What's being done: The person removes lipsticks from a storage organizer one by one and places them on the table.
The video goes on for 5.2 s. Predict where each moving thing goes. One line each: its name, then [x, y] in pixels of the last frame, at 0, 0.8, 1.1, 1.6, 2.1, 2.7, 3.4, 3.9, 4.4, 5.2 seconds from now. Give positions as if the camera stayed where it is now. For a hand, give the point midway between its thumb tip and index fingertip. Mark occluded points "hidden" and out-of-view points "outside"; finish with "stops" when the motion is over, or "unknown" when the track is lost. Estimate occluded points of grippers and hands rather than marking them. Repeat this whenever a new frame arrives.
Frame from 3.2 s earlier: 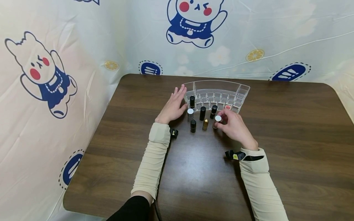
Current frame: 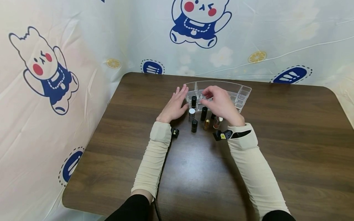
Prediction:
right hand: [196, 97] [193, 99] [192, 100] [190, 101] [189, 101] [189, 101] [189, 101] [190, 102] [189, 99] [192, 96]

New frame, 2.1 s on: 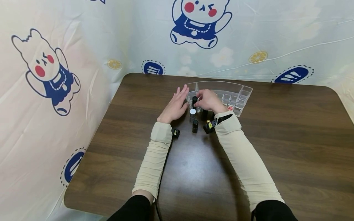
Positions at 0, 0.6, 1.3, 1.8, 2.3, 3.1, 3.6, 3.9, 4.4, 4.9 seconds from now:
black lipstick tube: [195, 102] [195, 102] [194, 102] [195, 102] [195, 101] [197, 99] [198, 97] stops
right hand: [190, 101] [189, 102] [189, 102] [190, 102] [190, 99] [192, 97] [193, 96] [193, 96] [194, 96] [195, 95]

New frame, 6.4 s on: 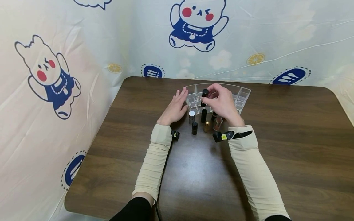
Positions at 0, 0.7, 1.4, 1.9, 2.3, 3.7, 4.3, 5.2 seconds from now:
black lipstick tube: [205, 98] [210, 99] [215, 100] [219, 101] [223, 101] [233, 109] [233, 115] [232, 120]
right hand: [199, 95] [205, 97] [211, 98] [215, 98] [219, 98] [228, 107] [229, 113] [228, 119]

